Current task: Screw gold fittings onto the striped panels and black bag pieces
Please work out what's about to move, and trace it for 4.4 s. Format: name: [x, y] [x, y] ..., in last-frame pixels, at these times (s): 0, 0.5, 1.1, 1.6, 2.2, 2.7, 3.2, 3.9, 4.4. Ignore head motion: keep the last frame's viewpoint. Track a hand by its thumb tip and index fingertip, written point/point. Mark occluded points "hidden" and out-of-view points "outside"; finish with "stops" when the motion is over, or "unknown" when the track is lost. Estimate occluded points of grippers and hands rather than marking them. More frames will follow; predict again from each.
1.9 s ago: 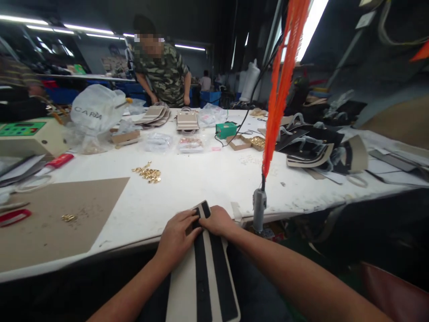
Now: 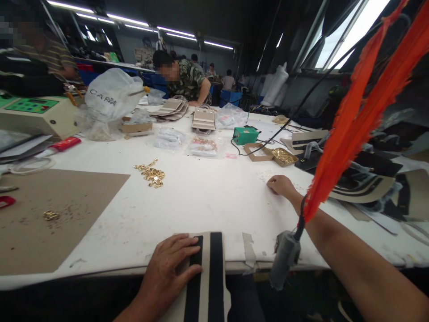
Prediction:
beige panel with black stripes: [200, 286] [195, 299] outside outside outside outside outside outside outside
gray electric screwdriver: [284, 259] [284, 259] [284, 259] [284, 259] [284, 259] [284, 259] [289, 256] [216, 243] [216, 241]
left hand: [195, 264]/[199, 249] [197, 265]/[200, 250] [203, 271]/[201, 251] stops
right hand: [266, 184]/[269, 187] [270, 196]/[269, 199] [339, 250]/[337, 248] [199, 263]/[200, 266] [198, 259]/[199, 262] [250, 284]/[257, 281] [271, 262]/[277, 260] [188, 241]/[201, 248] [188, 242]/[197, 255]

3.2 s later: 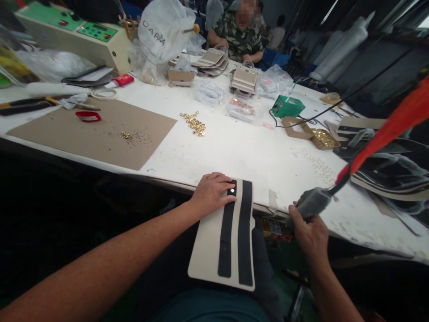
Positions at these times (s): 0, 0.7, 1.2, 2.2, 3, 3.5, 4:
gray electric screwdriver: [310, 205] [277, 165] [274, 165] [265, 157] [266, 157] [293, 151] [306, 223]
right hand: [291, 206]/[293, 208] [244, 162]/[249, 173] [241, 165]/[245, 177] [235, 167]/[242, 171] [236, 164]/[243, 174] [257, 158]/[254, 164] [300, 222]/[304, 215]

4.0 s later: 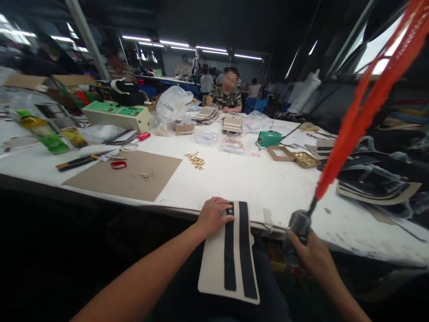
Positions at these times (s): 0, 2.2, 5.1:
beige panel with black stripes: [229, 250] [191, 234] hidden
gray electric screwdriver: [297, 233] [293, 218] [293, 218]
left hand: [234, 218]/[233, 208] [184, 225]/[186, 225] unknown
right hand: [289, 231]/[296, 227] [193, 179]/[195, 183] unknown

